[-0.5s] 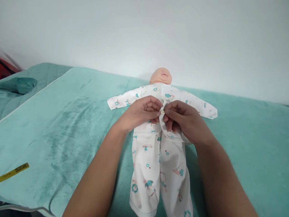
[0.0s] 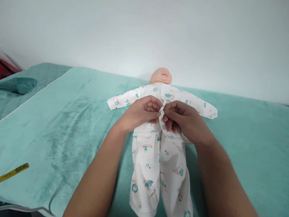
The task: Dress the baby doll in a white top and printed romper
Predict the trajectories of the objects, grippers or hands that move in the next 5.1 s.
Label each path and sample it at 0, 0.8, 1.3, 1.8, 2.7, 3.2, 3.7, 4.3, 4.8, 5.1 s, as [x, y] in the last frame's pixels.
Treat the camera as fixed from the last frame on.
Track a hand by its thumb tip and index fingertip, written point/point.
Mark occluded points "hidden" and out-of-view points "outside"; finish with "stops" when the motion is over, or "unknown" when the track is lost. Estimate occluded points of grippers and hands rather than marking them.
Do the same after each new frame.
printed buttoned baby top: [163, 102] [163, 102] [163, 102] [163, 102] [161, 107] stops
left hand: [162, 115]/[163, 108] [162, 114]/[163, 109] [161, 109]/[163, 108] [162, 109]/[162, 108] [149, 134]/[149, 134] [146, 140]/[146, 142] [144, 99]/[146, 100] [156, 104]/[157, 93] [152, 102]/[148, 100] [145, 100]/[142, 103]
right hand: [165, 109]/[165, 112] [164, 111]/[167, 115] [165, 111]/[166, 115] [163, 111]/[164, 113] [170, 133]/[183, 141] [170, 144]/[187, 145] [185, 105]/[180, 106] [166, 107]/[167, 93] [168, 105]/[170, 93] [172, 103]/[172, 94]

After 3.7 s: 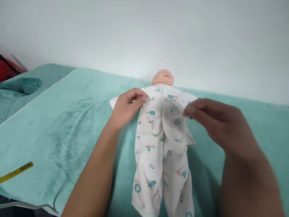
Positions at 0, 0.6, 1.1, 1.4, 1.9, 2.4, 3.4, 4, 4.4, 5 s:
left hand: [147, 99]/[149, 101] [159, 105]/[160, 94] [154, 102]/[151, 101] [147, 101]/[145, 104] [138, 105]/[140, 103] [125, 106]/[128, 103] [111, 104]/[115, 99] [112, 105]/[117, 101] [126, 98]/[132, 89] [142, 101]/[148, 95]
right hand: [188, 106]/[183, 107] [169, 108]/[170, 94] [170, 106]/[172, 94] [174, 104]/[175, 95] [181, 106]/[180, 98] [183, 108]/[182, 102] unknown

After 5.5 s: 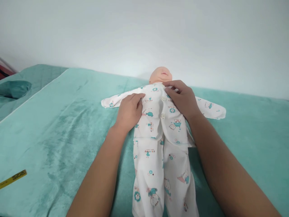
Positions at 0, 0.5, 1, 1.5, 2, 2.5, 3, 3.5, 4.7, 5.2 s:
printed baby romper: [163, 169] [163, 169] [163, 169] [163, 169] [163, 169] [163, 169] [163, 169] [163, 169] [159, 169] [159, 177]
left hand: [140, 102]/[146, 97] [139, 102]/[146, 97] [140, 102]/[146, 97] [139, 102]/[146, 97] [139, 102]/[146, 97] [140, 102]/[146, 97] [146, 98]/[150, 92] [139, 111]/[139, 111] [144, 213]/[145, 190] outside/[146, 208]
right hand: [168, 91]/[163, 86] [170, 90]/[164, 87] [172, 91]/[164, 88] [175, 91]/[166, 89] [170, 91]/[163, 90] [167, 91]/[161, 90] [167, 102]/[167, 90] [184, 132]/[181, 114] outside outside

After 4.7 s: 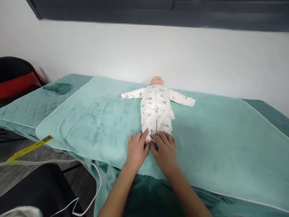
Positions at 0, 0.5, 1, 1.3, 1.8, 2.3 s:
left hand: [149, 142]/[149, 131] [145, 145]/[150, 136] [163, 145]/[162, 137] [164, 144]/[169, 138] [159, 146]/[165, 145] [149, 147]/[153, 145]
right hand: [153, 141]/[152, 140] [158, 148]/[155, 146] [169, 144]/[169, 143] [170, 150]/[169, 153] [169, 152]/[169, 156] [170, 153]/[174, 160]

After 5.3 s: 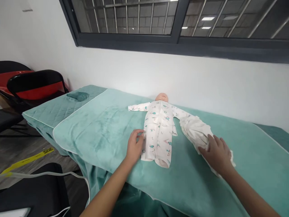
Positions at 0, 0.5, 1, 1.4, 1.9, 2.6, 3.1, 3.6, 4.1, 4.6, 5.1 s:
left hand: [143, 134]/[145, 132] [159, 102]/[162, 99] [159, 103]/[164, 100] [159, 104]/[163, 101] [159, 103]/[163, 100] [158, 104]/[162, 101] [159, 104]/[163, 101] [160, 104]/[163, 103] [157, 108]/[164, 106] stops

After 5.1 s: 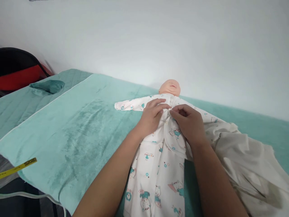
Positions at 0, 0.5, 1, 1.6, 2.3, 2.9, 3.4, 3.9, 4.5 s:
left hand: [161, 111]/[171, 110] [161, 112]/[169, 116] [165, 124]/[170, 123] [163, 121]/[167, 123] [165, 120]/[167, 122] [165, 120]/[168, 123] [166, 113]/[157, 119] [159, 112]/[157, 109] [150, 107]/[149, 107]
right hand: [171, 113]/[172, 114] [174, 111]/[176, 112] [178, 109]/[182, 112] [168, 126]/[173, 130] [172, 123]/[173, 127] [172, 119]/[174, 122] [172, 115]/[176, 122] [170, 115]/[175, 122] [168, 120]/[172, 122]

